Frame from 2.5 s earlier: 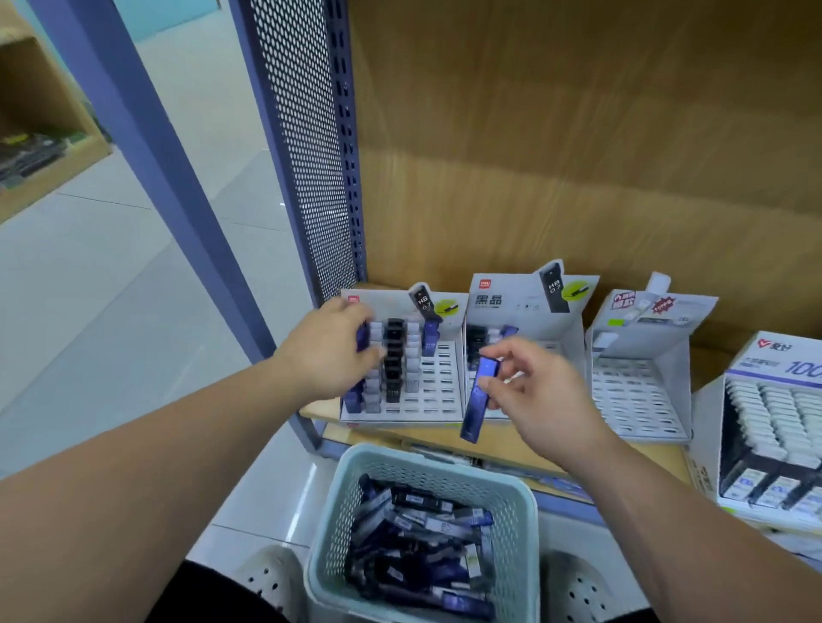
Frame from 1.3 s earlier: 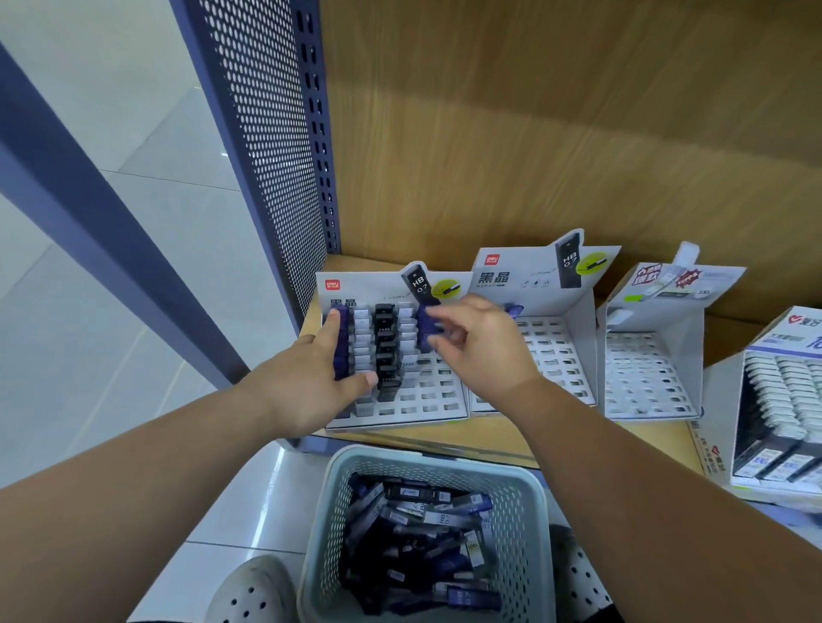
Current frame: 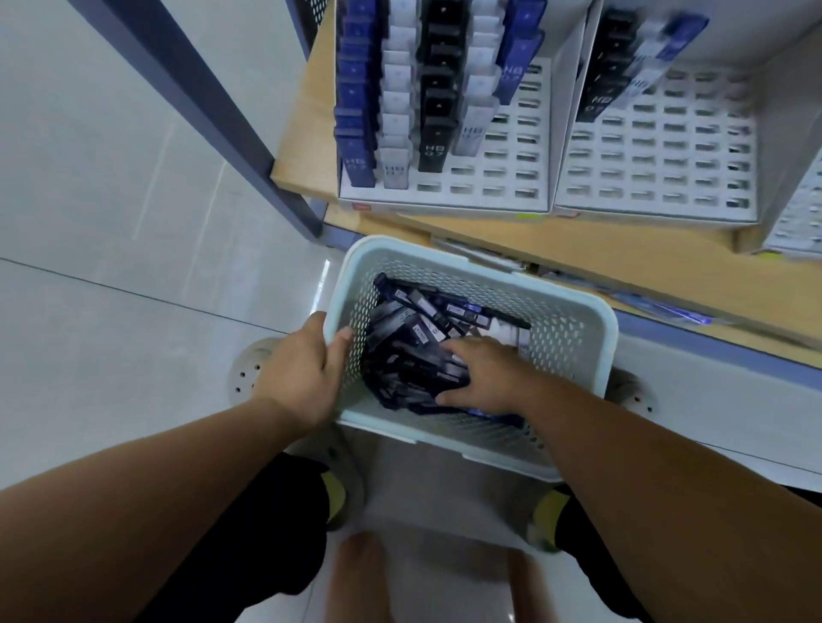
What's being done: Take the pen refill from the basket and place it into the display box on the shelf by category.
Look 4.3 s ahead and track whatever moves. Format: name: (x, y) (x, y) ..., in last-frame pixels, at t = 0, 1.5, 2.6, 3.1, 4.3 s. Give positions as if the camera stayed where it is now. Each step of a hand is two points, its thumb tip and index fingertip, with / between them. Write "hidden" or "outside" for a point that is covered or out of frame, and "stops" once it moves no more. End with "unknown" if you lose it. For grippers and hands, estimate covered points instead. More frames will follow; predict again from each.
bunch of refill cases: hidden (414, 384) (452, 365) (487, 379) outside
white refill case: hidden hidden (451, 393) (429, 387) (481, 148)
left hand: (345, 324)/(336, 336) (344, 325)/(336, 339) (426, 378)/(401, 378) (452, 418)/(457, 398) (458, 128)/(466, 158)
right hand: (435, 398)/(440, 343) (392, 409)/(396, 383) (412, 342)/(415, 328) (411, 295)/(432, 292) outside

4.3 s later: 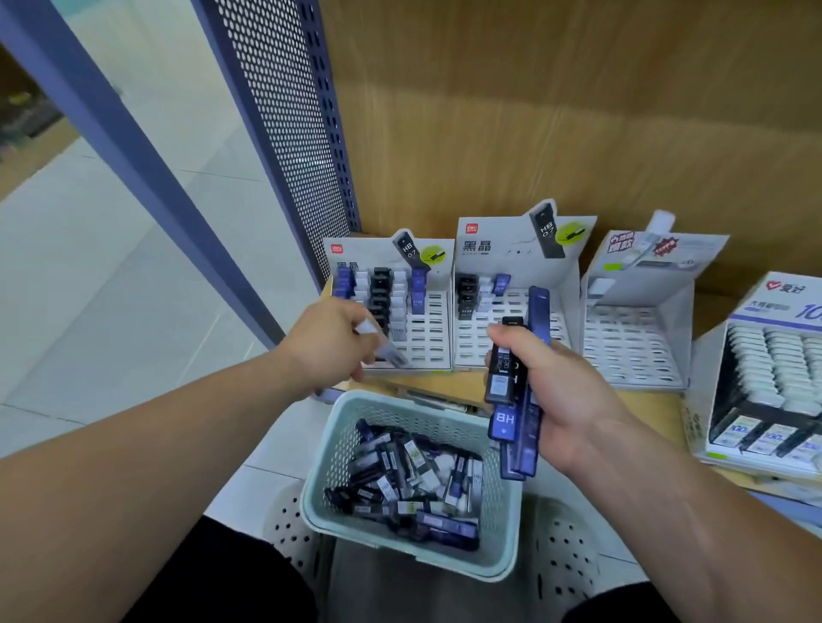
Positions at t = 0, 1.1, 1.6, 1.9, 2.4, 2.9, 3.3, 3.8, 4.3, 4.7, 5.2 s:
bunch of refill cases: (520, 385) (527, 370) (518, 365) (511, 362) (522, 349) (553, 353) (585, 361) (592, 367) (591, 369) (587, 368) (575, 364)
white refill case: (381, 343) (396, 331) (400, 326) (403, 322) hidden hidden hidden hidden hidden hidden hidden
black refill case: (501, 374) (511, 358) (503, 356) (492, 346) (491, 318) (485, 318) (482, 319) (469, 317) (474, 312) (472, 313) (482, 306)
black refill case: hidden hidden hidden hidden (507, 328) (544, 326) (575, 335) (582, 340) (579, 342) (575, 341) (567, 335)
left hand: (374, 335)/(377, 347) (374, 317)/(374, 329) (405, 318)/(398, 331) (498, 364)/(484, 357) (492, 342)/(486, 329) (494, 319)/(495, 314) (489, 291)/(485, 295) (461, 308)/(463, 300) (466, 305)/(468, 297) (463, 308)/(468, 304) (563, 338)/(550, 356)
right hand: (483, 327)/(488, 337) (491, 319)/(495, 328) (484, 316)/(490, 322) (479, 313)/(487, 321) (490, 297)/(489, 309) (522, 306)/(527, 309) (554, 315)/(559, 322) (563, 317)/(564, 325) (560, 319)/(561, 328) (556, 318)/(558, 326) (546, 316)/(552, 321)

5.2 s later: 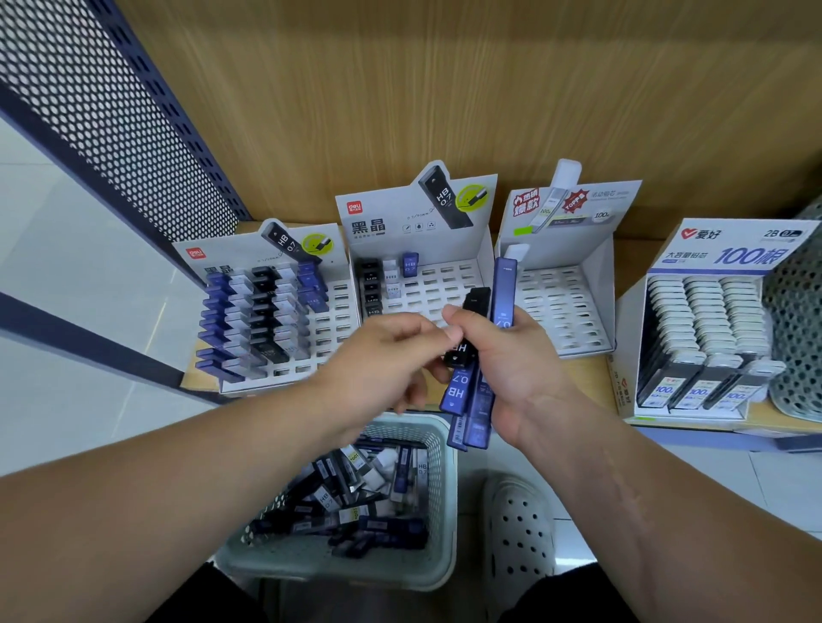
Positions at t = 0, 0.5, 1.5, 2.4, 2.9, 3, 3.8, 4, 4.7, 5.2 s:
bunch of refill cases: (479, 360) (467, 357) (488, 362) (480, 367) (463, 373) (464, 366) (477, 360) (478, 359) (491, 359) (493, 359)
black refill case: (466, 328) (437, 318) (373, 317) hidden hidden hidden hidden hidden hidden hidden
black refill case: hidden hidden (474, 330) (464, 335) (433, 342) (428, 329) (420, 353) (405, 346) (372, 328) (376, 330)
left hand: (459, 334)/(450, 355) (432, 349)/(430, 344) (363, 306)/(358, 317) (395, 300)/(389, 315) (429, 320)/(423, 312) (421, 310)/(415, 301) (424, 377)/(445, 305) (404, 322)/(417, 308) (369, 324)/(369, 322) (373, 333)/(376, 329)
right hand: (440, 308)/(452, 310) (423, 304)/(429, 308) (445, 325)/(456, 321) (430, 330)/(440, 325) (407, 336)/(412, 327) (414, 321)/(417, 315) (432, 325)/(443, 314) (433, 328)/(443, 312) (446, 327)/(454, 311) (448, 330)/(455, 314)

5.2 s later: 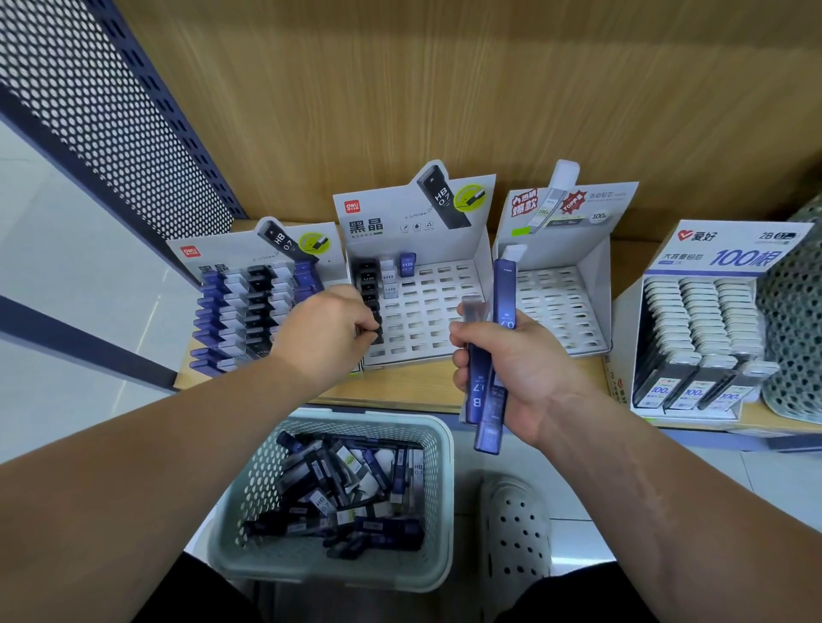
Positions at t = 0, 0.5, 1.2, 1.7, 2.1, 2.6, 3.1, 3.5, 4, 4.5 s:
bunch of refill cases: (491, 360) (501, 336) (497, 322) (485, 328) (462, 329) (434, 340) (441, 335) (444, 339) (437, 341) (395, 366)
blue refill case: (479, 383) (483, 352) (459, 355) (431, 321) (357, 312) (304, 286) (303, 313) (307, 307) (310, 307) hidden
blue refill case: hidden hidden hidden (475, 365) (453, 361) (430, 378) (439, 376) (443, 380) (437, 385) (411, 421)
left hand: (370, 333)/(373, 329) (473, 376)/(454, 381) (439, 374)/(447, 389) (409, 325)/(412, 317) (350, 327)/(351, 300) (283, 281)/(286, 278) (288, 289)/(286, 299) (294, 296)/(286, 307) (288, 295)/(287, 302) (375, 296)/(376, 282)
right hand: (446, 330)/(453, 314) (465, 302)/(480, 293) (460, 277)/(471, 283) (429, 286)/(447, 283) (405, 293)/(428, 284) (378, 322)/(394, 311) (386, 321)/(402, 306) (388, 323)/(404, 309) (378, 331)/(394, 312) (332, 381)/(350, 354)

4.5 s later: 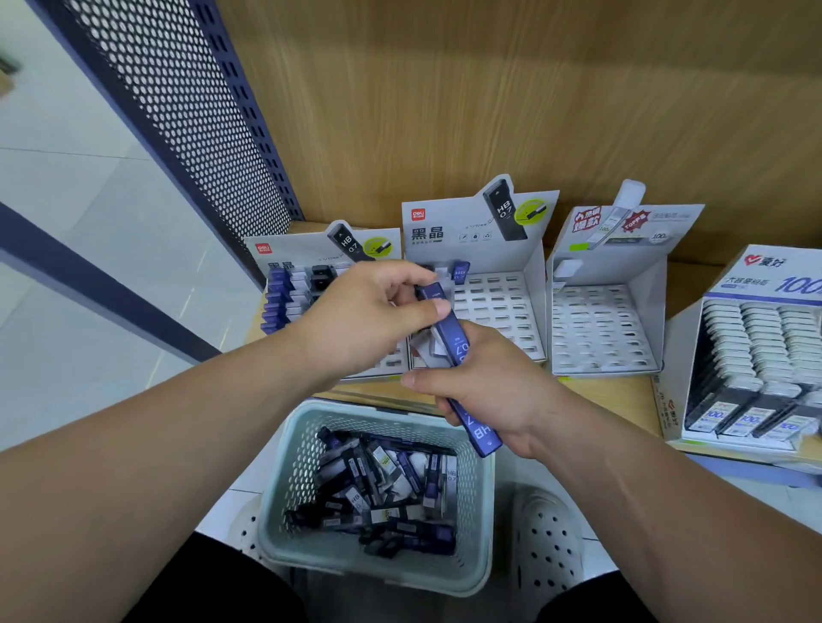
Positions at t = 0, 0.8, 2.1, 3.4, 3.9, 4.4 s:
bunch of refill cases: (460, 369) (465, 359) (568, 357) (527, 364) (484, 350) (459, 341)
white refill case: (434, 342) (419, 324) (443, 293) hidden hidden hidden
white refill case: hidden hidden (549, 330) (503, 344) (453, 343) (380, 299)
blue refill case: (474, 423) (476, 411) (564, 403) (533, 413) (495, 399) (463, 375)
left hand: (448, 300)/(446, 288) (400, 283)/(407, 295) (443, 291)/(438, 290) (506, 328)/(504, 334) (436, 307)/(441, 308) (341, 271)/(345, 272)
right hand: (400, 379)/(416, 355) (401, 365)/(417, 344) (513, 333)/(525, 322) (465, 357)/(474, 342) (430, 351)/(432, 332) (401, 326)/(418, 325)

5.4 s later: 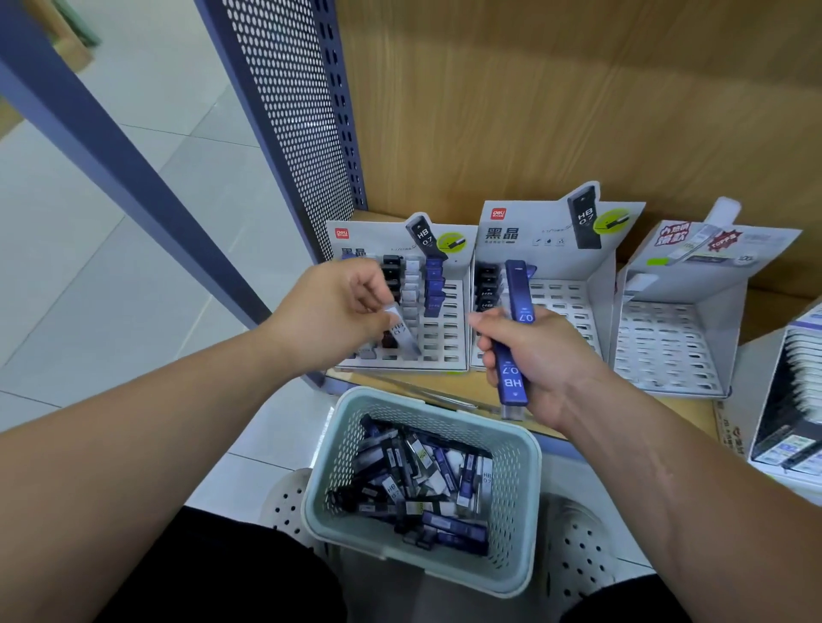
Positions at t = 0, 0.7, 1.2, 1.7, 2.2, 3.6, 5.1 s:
bunch of refill cases: (515, 338) (544, 331) (549, 333) (549, 333) (548, 323) (681, 362) (643, 319)
white refill case: (401, 330) (412, 340) (415, 337) (412, 342) hidden hidden (439, 328)
blue refill case: (510, 372) (538, 364) (543, 366) (541, 366) (530, 351) (533, 282) (560, 286)
left hand: (394, 320)/(385, 310) (403, 335)/(405, 337) (402, 328)/(402, 331) (397, 333)/(401, 337) (464, 323)/(435, 348) (518, 280)/(519, 275) (581, 345)/(586, 374)
right hand: (465, 319)/(481, 319) (499, 305)/(511, 304) (503, 306)/(516, 308) (503, 308)/(516, 309) (518, 290)/(521, 293) (650, 330)/(649, 333) (615, 294)/(621, 285)

